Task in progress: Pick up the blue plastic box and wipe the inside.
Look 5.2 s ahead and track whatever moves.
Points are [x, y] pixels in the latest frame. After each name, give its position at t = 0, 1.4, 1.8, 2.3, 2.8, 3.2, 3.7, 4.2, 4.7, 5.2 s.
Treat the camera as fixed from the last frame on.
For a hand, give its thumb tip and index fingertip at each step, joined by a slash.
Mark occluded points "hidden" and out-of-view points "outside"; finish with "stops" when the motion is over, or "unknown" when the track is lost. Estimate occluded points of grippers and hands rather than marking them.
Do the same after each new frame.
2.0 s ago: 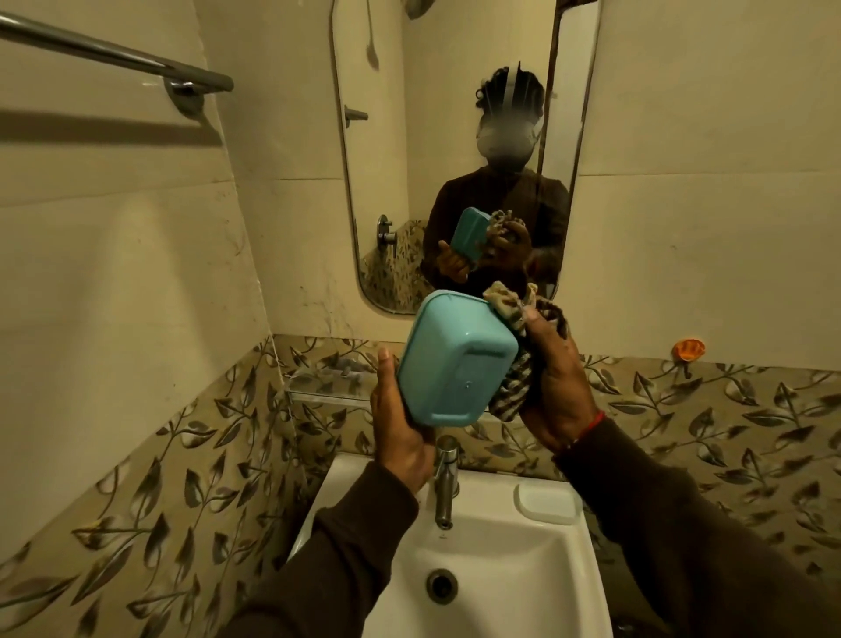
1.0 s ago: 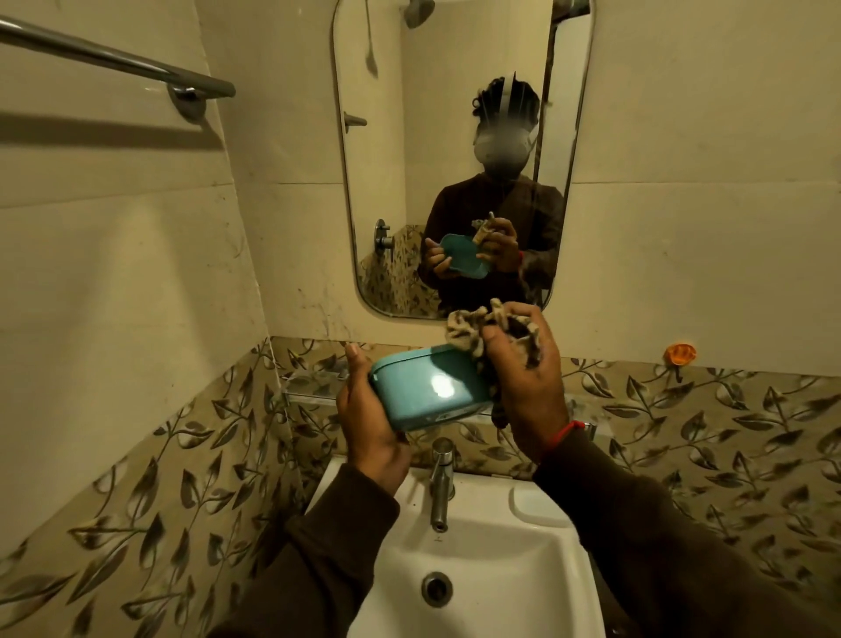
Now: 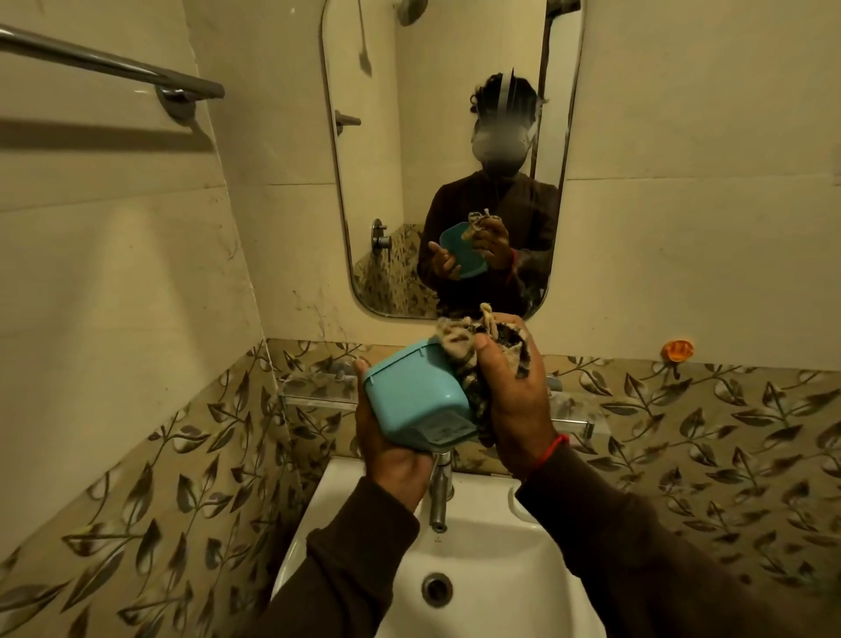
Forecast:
blue plastic box: [420, 393] [438, 389] [421, 362] [405, 371] [426, 432] [425, 431] [435, 439] [405, 397] [385, 340] [385, 353]
checkered cloth: [481, 350] [466, 351] [509, 337] [422, 422] [417, 395] [419, 445] [431, 399] [436, 384] [441, 394] [418, 389]
left hand: [363, 370]/[416, 356] [397, 323]/[432, 346] [345, 338]/[403, 326] [346, 349]/[422, 354] [380, 362]/[445, 372] [374, 363]/[437, 388] [395, 361]/[446, 382] [343, 340]/[404, 353] [318, 315]/[354, 315] [345, 335]/[360, 343]
right hand: [484, 335]/[473, 324] [463, 341]/[463, 326] [510, 313]/[501, 306] [413, 411]/[414, 383] [424, 419]/[415, 376] [417, 445]/[398, 415] [425, 435]/[411, 385] [445, 384]/[420, 362] [405, 350]/[411, 328] [399, 372]/[407, 358]

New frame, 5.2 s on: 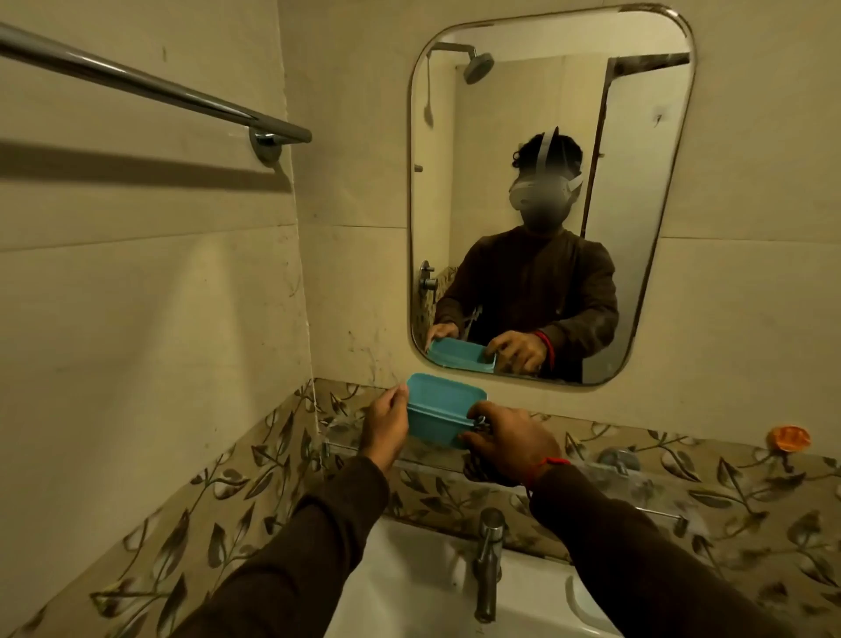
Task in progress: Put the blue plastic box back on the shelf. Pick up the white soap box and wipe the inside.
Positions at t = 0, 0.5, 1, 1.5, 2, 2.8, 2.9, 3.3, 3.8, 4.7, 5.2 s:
blue plastic box: [444, 409] [434, 425] [438, 432] stops
white soap box: [587, 599] [587, 599] [587, 599] [587, 599] [587, 599] [587, 599] [587, 599] [596, 597] [525, 561] [518, 533] [501, 498]
checkered cloth: [481, 455] [474, 467] [480, 471] [560, 499] [677, 616] outside outside [677, 612] [570, 570] [523, 478] [534, 581]
left hand: [403, 386]/[417, 395] [398, 417]/[411, 419] [400, 415]/[409, 421] [456, 465]/[469, 466] [568, 549]/[586, 557] [614, 632]/[583, 562] [613, 631]/[582, 567] [619, 637]/[582, 559] [508, 520]/[533, 502] [485, 466]/[535, 476] [465, 455]/[510, 446]
right hand: [461, 433]/[469, 417] [455, 445]/[464, 427] [466, 453]/[471, 416] [545, 445]/[552, 475] [667, 544]/[673, 595] [710, 617]/outside [705, 616]/outside [671, 575]/[663, 568] [558, 561]/[558, 523] [523, 505]/[520, 468] [502, 546]/[486, 519]

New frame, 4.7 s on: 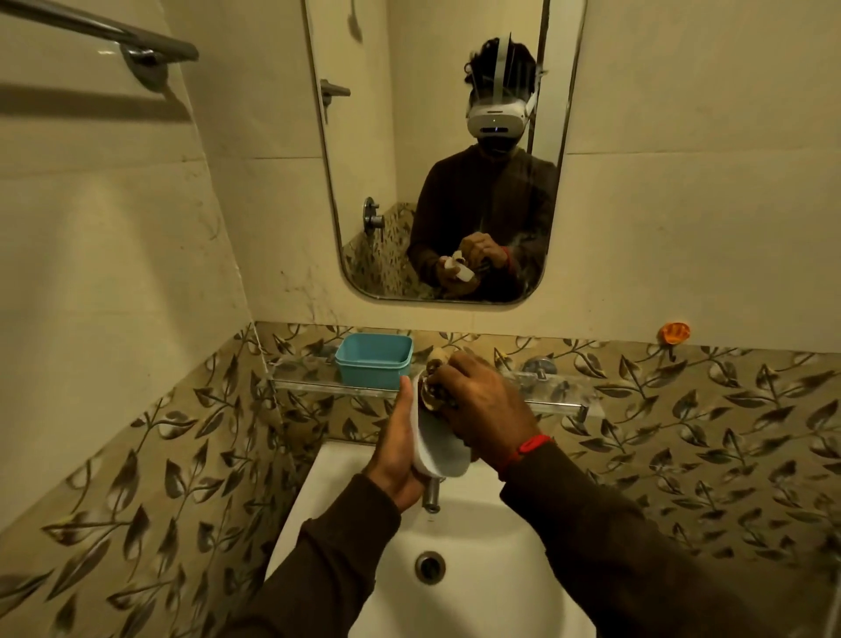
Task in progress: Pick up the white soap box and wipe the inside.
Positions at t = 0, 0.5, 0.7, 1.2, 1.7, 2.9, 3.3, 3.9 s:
white soap box: [440, 431] [424, 405] [425, 406] [429, 419] [444, 428] [443, 423] [422, 387] [423, 395]
checkered cloth: [438, 384] [442, 463] [436, 403] [413, 420] [428, 397] [421, 386] [428, 414] [469, 370]
left hand: [407, 378]/[453, 383] [386, 370]/[429, 360] [389, 368]/[446, 364] [397, 394]/[443, 393] [407, 383]/[448, 379] [403, 355]/[460, 365] [379, 348]/[429, 359] [438, 380]/[464, 389]
right hand: [438, 407]/[435, 376] [416, 439]/[403, 420] [430, 373]/[437, 358] [435, 436]/[392, 400] [431, 391]/[425, 361] [443, 385]/[423, 360] [432, 431]/[430, 407] [471, 337]/[465, 338]

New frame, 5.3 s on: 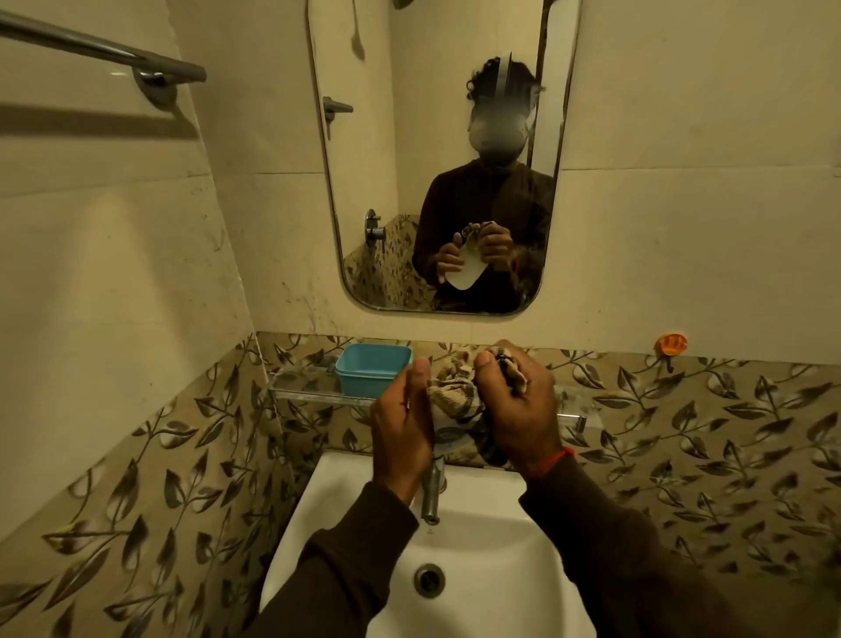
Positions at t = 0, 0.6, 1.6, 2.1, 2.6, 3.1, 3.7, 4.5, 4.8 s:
white soap box: [451, 424] [412, 376] [454, 400] [428, 353] [436, 360] [453, 382] [427, 395] [454, 422] [440, 408]
checkered cloth: [469, 388] [464, 377] [485, 377] [487, 369] [458, 359] [492, 353] [474, 389] [462, 392] [453, 388]
left hand: [413, 361]/[442, 380] [367, 355]/[419, 346] [415, 338]/[444, 365] [353, 329]/[414, 320] [422, 337]/[462, 345] [412, 348]/[456, 342] [407, 351]/[448, 347] [446, 377]/[452, 346] [424, 357]/[455, 341]
right hand: [484, 348]/[477, 373] [484, 336]/[462, 354] [500, 328]/[486, 356] [511, 327]/[484, 338] [429, 354]/[450, 325] [506, 300]/[492, 325] [463, 362]/[468, 352] [455, 392]/[462, 383] [443, 396]/[431, 374]

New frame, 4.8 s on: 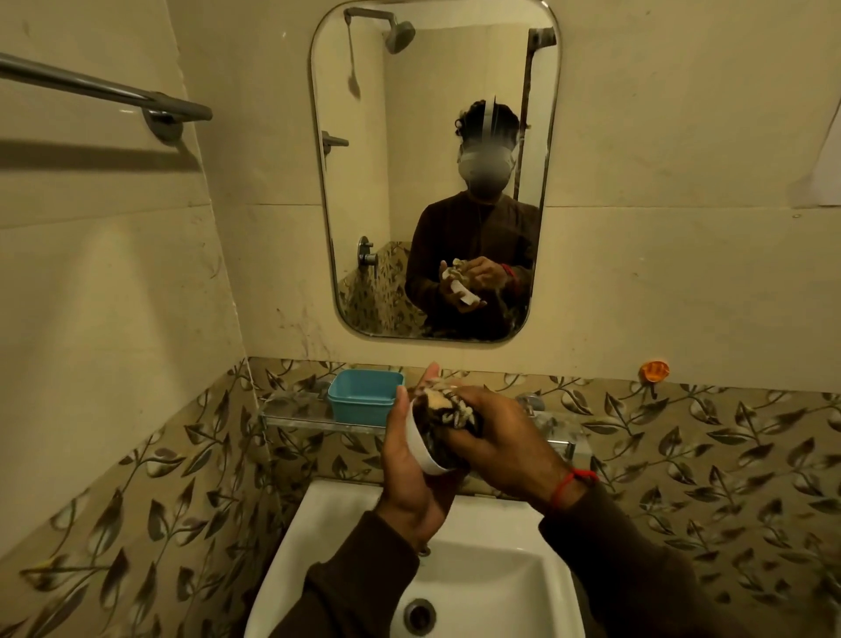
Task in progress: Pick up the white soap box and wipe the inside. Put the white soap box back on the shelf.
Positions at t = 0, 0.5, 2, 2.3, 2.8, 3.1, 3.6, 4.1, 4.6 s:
white soap box: [432, 435] [434, 462] [430, 457] [421, 425] [416, 412] [434, 413] [463, 385] [449, 396] [449, 411]
checkered cloth: [445, 416] [445, 455] [459, 477] [462, 390] [501, 459] [502, 461] [514, 429] [490, 428] [491, 431]
left hand: [418, 385]/[447, 369] [419, 408]/[467, 397] [429, 402]/[452, 381] [391, 384]/[440, 387] [374, 375]/[427, 377] [387, 367]/[437, 375] [446, 401]/[441, 384] [437, 408]/[430, 406] [431, 423]/[428, 417]
right hand: [436, 423]/[424, 401] [440, 459]/[429, 447] [446, 454]/[414, 451] [476, 395]/[457, 358] [479, 389]/[471, 414] [478, 400]/[473, 415] [500, 378]/[502, 394] [474, 393]/[487, 399] [472, 396]/[492, 403]

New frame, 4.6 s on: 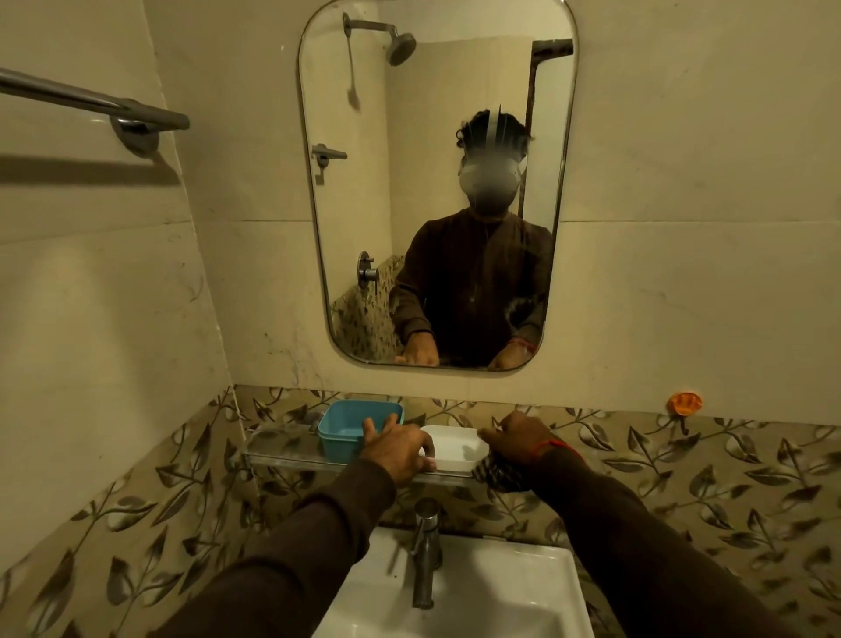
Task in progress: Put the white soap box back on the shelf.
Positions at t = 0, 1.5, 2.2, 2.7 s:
checkered cloth: [501, 471] [386, 575] [323, 543] [323, 541]
left hand: [433, 463]/[430, 455] [372, 580]/[369, 553] [310, 548]/[321, 524] [304, 575]/[307, 535]
right hand: [479, 430]/[501, 438] [415, 541]/[407, 541] [348, 547]/[354, 531] [349, 584]/[339, 538]

